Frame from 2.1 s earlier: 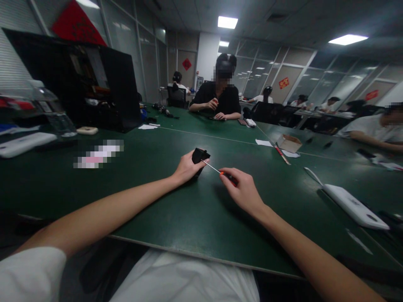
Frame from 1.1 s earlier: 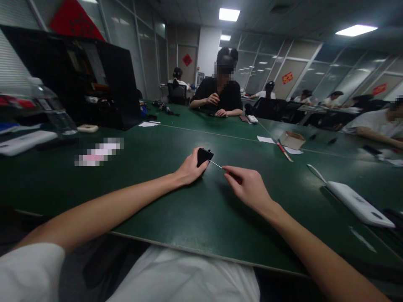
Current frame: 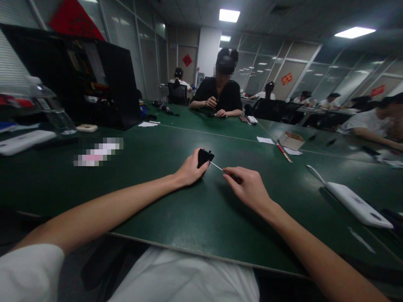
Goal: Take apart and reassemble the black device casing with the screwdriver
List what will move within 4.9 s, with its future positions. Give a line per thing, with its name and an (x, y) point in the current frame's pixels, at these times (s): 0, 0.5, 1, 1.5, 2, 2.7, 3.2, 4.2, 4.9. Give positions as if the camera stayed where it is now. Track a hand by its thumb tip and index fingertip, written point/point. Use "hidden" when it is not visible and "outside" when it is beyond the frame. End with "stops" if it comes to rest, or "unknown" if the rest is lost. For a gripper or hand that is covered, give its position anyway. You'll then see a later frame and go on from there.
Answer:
black device body with green circuit board: (204, 159) (203, 158) (202, 158) (206, 167) (207, 180) (200, 157) (194, 151) stops
black casing cover plate: (208, 158) (207, 158) (206, 158) (208, 165) (209, 180) (206, 155) (199, 148) stops
orange and black screwdriver: (228, 173) (228, 172) (224, 171) (232, 166) (228, 173) (228, 170) (228, 169) (223, 179) (225, 183)
left hand: (209, 162)/(205, 149) (209, 163)/(204, 148) (208, 162)/(203, 149) (210, 158)/(213, 159) (215, 170)/(220, 178) (210, 163)/(216, 160) (201, 152)/(205, 152) (205, 154)/(206, 154) (204, 153)/(206, 154)
right hand: (225, 175)/(221, 171) (226, 175)/(224, 170) (230, 176)/(223, 176) (230, 167)/(226, 164) (220, 185)/(217, 170) (222, 173)/(221, 166) (230, 174)/(225, 166) (220, 177)/(213, 178) (219, 177)/(211, 180)

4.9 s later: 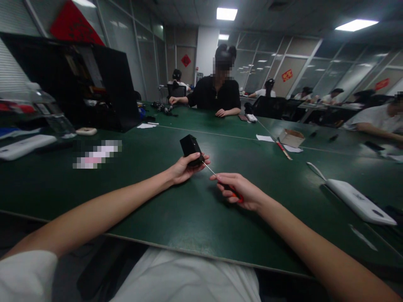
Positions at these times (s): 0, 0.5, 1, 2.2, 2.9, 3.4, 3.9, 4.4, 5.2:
black device body with green circuit board: (191, 150) (194, 151) (194, 151) (194, 151) (198, 156) (202, 160) (201, 158) (207, 165) (207, 164)
black casing cover plate: (196, 148) (199, 150) (199, 150) (200, 150) (205, 155) (210, 158) (204, 156) (208, 162) (211, 163)
orange and black screwdriver: (222, 183) (220, 178) (223, 171) (216, 178) (216, 176) (223, 173) (221, 173) (231, 167) (224, 172)
left hand: (201, 154)/(203, 154) (203, 158)/(205, 157) (203, 157)/(205, 157) (203, 156)/(208, 155) (206, 160)/(210, 158) (209, 166)/(213, 161) (200, 157)/(209, 155) (208, 161)/(214, 157) (210, 164)/(205, 146)
right hand: (216, 176)/(209, 180) (218, 180)/(215, 183) (228, 177)/(220, 174) (210, 177)/(211, 188) (212, 172)/(207, 178) (219, 174)/(217, 170) (220, 177)/(219, 174) (232, 170)/(229, 167) (218, 172)/(215, 173)

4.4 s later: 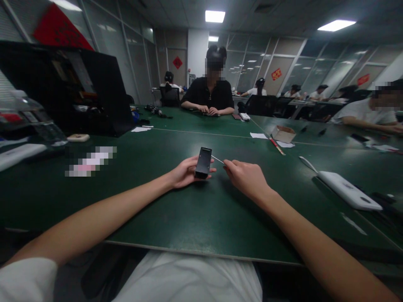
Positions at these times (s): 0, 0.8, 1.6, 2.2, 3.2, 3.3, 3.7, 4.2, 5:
black device body with green circuit board: (203, 164) (203, 164) (206, 168) (207, 170) (200, 164) (200, 163) (201, 161) (206, 168) (207, 176)
black casing cover plate: (203, 162) (206, 163) (210, 166) (218, 163) (230, 167) (231, 166) (227, 164) (220, 167) (213, 179)
left hand: (203, 161)/(210, 156) (206, 164)/(200, 146) (210, 166)/(205, 152) (211, 167)/(207, 154) (197, 152)/(209, 157) (196, 153)/(209, 156) (198, 157)/(205, 157) (210, 169)/(209, 157) (210, 178)/(217, 163)
right hand: (227, 169)/(225, 165) (215, 171)/(211, 172) (217, 161)/(218, 170) (219, 164)/(223, 165) (232, 151)/(217, 157) (238, 149)/(217, 157) (228, 156)/(216, 159) (214, 166)/(221, 166) (209, 172)/(216, 171)

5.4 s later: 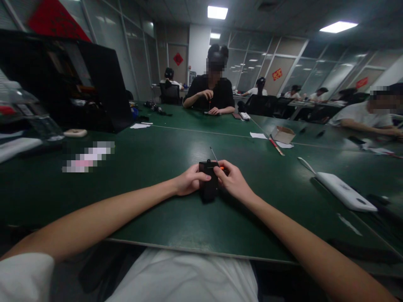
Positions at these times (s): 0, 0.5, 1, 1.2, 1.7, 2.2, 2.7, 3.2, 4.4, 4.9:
black device body with green circuit board: (207, 179) (208, 179) (209, 180) (208, 179) (212, 179) (215, 172) (211, 169) (207, 160) (186, 152) (186, 152)
black casing cover plate: (211, 182) (211, 183) (210, 182) (210, 179) (213, 179) (216, 170) (213, 168) (208, 160) (190, 151) (190, 151)
orange and black screwdriver: (221, 167) (222, 167) (222, 168) (221, 169) (225, 168) (230, 165) (226, 165) (229, 165) (222, 167) (223, 167)
left hand: (212, 179)/(220, 167) (210, 177)/(219, 167) (213, 170)/(217, 167) (212, 167)/(217, 167) (213, 169)/(218, 163) (219, 186)/(220, 170) (221, 191)/(220, 173) (216, 175)/(214, 166) (199, 162)/(196, 157) (199, 162)/(195, 157)
right hand: (213, 168)/(211, 168) (212, 173)/(217, 169) (212, 171)/(217, 173) (210, 173)/(217, 174) (214, 169)/(221, 170) (219, 162)/(225, 167) (215, 164)/(222, 168) (227, 156)/(222, 157) (224, 167)/(222, 166) (223, 168)/(220, 168)

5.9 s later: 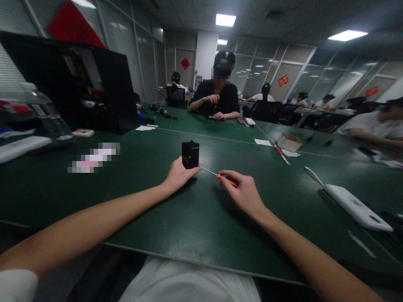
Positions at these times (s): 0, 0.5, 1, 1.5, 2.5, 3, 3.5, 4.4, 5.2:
black casing cover plate: (194, 157) (194, 157) (195, 157) (195, 158) (192, 161) (192, 162) (186, 160) (190, 161) (193, 163)
orange and black screwdriver: (222, 177) (222, 178) (223, 177) (221, 180) (214, 181) (212, 188) stops
right hand: (221, 178)/(217, 175) (221, 177)/(217, 173) (222, 178)/(219, 172) (218, 179)/(216, 181) (209, 178)/(206, 185) (206, 186)/(204, 195) (205, 185)/(209, 191) (206, 188)/(210, 189) (210, 182)/(207, 185)

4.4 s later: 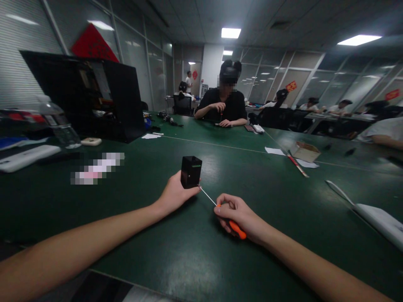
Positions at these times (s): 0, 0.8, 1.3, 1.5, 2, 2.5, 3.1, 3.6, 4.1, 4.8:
black device body with green circuit board: (190, 173) (195, 177) stops
left hand: (201, 188)/(198, 178) (201, 179)/(198, 183) (203, 183)/(199, 186) stops
right hand: (213, 208)/(218, 208) (218, 201)/(213, 204) (216, 203)/(213, 207) (215, 204)/(212, 208) (215, 205)/(213, 209) (214, 205)/(212, 209) (215, 205)/(213, 209) (216, 204)/(214, 208) (210, 211)/(215, 209) (215, 202)/(212, 205)

